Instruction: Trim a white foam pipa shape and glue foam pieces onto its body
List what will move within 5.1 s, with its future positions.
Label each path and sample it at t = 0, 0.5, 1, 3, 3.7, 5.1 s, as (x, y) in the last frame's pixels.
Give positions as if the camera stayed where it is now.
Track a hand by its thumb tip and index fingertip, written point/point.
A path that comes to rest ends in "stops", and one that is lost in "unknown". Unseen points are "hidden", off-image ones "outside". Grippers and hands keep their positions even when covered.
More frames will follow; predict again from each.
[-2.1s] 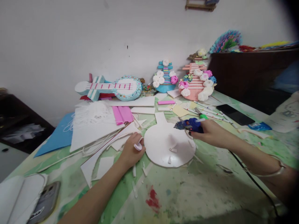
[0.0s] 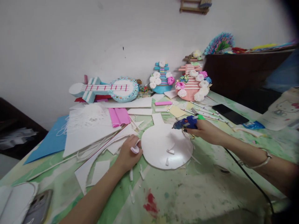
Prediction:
blue hot glue gun: (188, 123) (200, 140) (183, 136) hidden (201, 123) (213, 114)
curved white foam piece: (135, 150) (135, 150) (135, 150) (132, 150) (150, 137) (170, 137)
left hand: (138, 148)/(139, 149) (138, 149)/(139, 149) (138, 149)/(139, 149) (137, 146)/(138, 146) (143, 136)/(147, 134) (168, 141)/(164, 125)
right hand: (185, 130)/(198, 134) (198, 147)/(210, 150) (181, 144)/(198, 148) unknown

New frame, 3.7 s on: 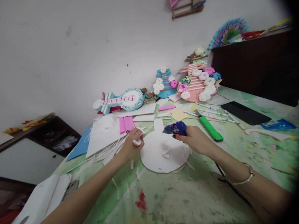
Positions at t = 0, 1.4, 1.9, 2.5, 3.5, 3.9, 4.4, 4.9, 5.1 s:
blue hot glue gun: (177, 129) (186, 119) (186, 120) (186, 120) (194, 115) (198, 114) (241, 132) outside outside
curved white foam piece: (137, 142) (158, 141) hidden hidden hidden hidden hidden hidden (116, 148)
long thin white foam strip: hidden hidden hidden hidden (154, 139) (152, 131) (148, 130) (144, 136) (141, 137)
left hand: (139, 141)/(142, 140) (162, 145)/(160, 130) (153, 129)/(159, 125) (117, 137)/(113, 143) (154, 133)/(153, 136) (154, 125)/(152, 129) (148, 129)/(149, 129) (139, 136)/(140, 134) (136, 139)/(137, 136)
right hand: (176, 135)/(183, 140) (184, 125)/(190, 131) (183, 126)/(191, 132) (184, 126)/(190, 131) (189, 122)/(193, 128) (196, 123)/(198, 122) unknown

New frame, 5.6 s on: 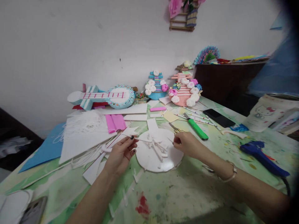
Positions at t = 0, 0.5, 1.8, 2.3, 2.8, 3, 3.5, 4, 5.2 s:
right hand: (178, 143)/(176, 146) (178, 136)/(177, 138) (181, 138)/(181, 139) (182, 138)/(182, 140) (170, 137)/(168, 138) (171, 134)/(168, 134) (180, 140)/(181, 141) (174, 144)/(174, 146) (165, 151)/(163, 148)

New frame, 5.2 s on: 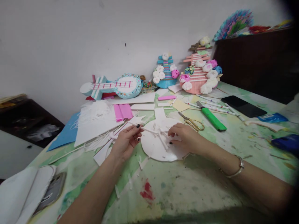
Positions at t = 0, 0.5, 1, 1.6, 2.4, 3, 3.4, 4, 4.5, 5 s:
gold-handled scissors: (192, 122) (192, 122) (192, 122) (192, 122) (191, 121) (226, 144) (187, 161) (178, 158) (180, 159) (175, 159)
long thin white foam strip: (143, 128) (143, 129) (144, 129) (143, 129) (143, 129) (145, 126) (148, 135) (152, 140) (156, 136) (161, 140)
left hand: (141, 127)/(142, 125) (141, 126)/(142, 125) (142, 127)/(142, 125) (143, 128)/(142, 127) (144, 129)/(145, 127) (146, 127)/(147, 124) (157, 136)/(157, 134) (159, 141)/(160, 140) (156, 138)/(161, 133) (164, 141)/(163, 141)
right hand: (172, 141)/(170, 138) (183, 127)/(177, 128) (188, 122)/(180, 123) (196, 125)/(201, 127) (192, 126)/(198, 127) (207, 134)/(204, 147) (176, 145)/(177, 159) (170, 149)/(177, 160) (173, 151)/(177, 163) (164, 148)/(174, 162)

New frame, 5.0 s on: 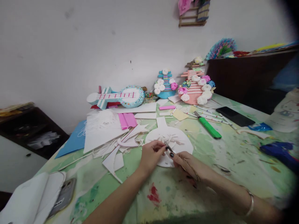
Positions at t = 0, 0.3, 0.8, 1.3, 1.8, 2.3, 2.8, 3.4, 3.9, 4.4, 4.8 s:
gold-handled scissors: (179, 161) (182, 155) (210, 150) (201, 155) (197, 155) (195, 153) (189, 151) (187, 150) (188, 149) (183, 149) (181, 148)
left hand: (168, 147)/(167, 147) (162, 143)/(163, 143) (178, 140)/(180, 140) (171, 139)/(173, 140) (170, 140)/(171, 143) (168, 138)/(170, 140) (168, 137)/(170, 139) (169, 139)/(170, 141) (168, 137)/(169, 139) (168, 135)/(170, 136) (167, 134)/(169, 135)
right hand: (168, 153)/(177, 166) (174, 149)/(179, 161) (203, 142)/(203, 157) (190, 147)/(199, 165) (188, 147)/(198, 165) (187, 144)/(194, 161) (180, 141)/(186, 158) (178, 142)/(186, 157) (180, 141)/(187, 158) (173, 144)/(186, 158) (171, 143)/(183, 156)

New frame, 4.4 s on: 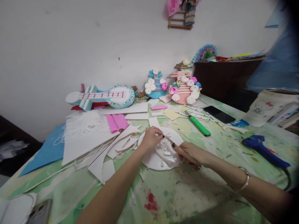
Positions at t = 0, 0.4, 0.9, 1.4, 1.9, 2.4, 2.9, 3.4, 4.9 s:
gold-handled scissors: (180, 150) (178, 148) (178, 148) (176, 149) (185, 146) (198, 136) stops
left hand: (162, 136)/(164, 137) (161, 135)/(163, 136) (161, 136)/(163, 137) (162, 137)/(164, 139) (163, 139)/(164, 137) (164, 140)/(163, 139) (164, 141)/(162, 138) (160, 136)/(162, 136) (157, 131)/(156, 128)
right hand: (169, 145)/(182, 159) (166, 144)/(178, 157) (167, 142)/(178, 156) (166, 146)/(179, 156) (174, 144)/(184, 151) (193, 131)/(189, 130) (175, 125)/(171, 124) (172, 138)/(171, 136) (175, 120)/(171, 122)

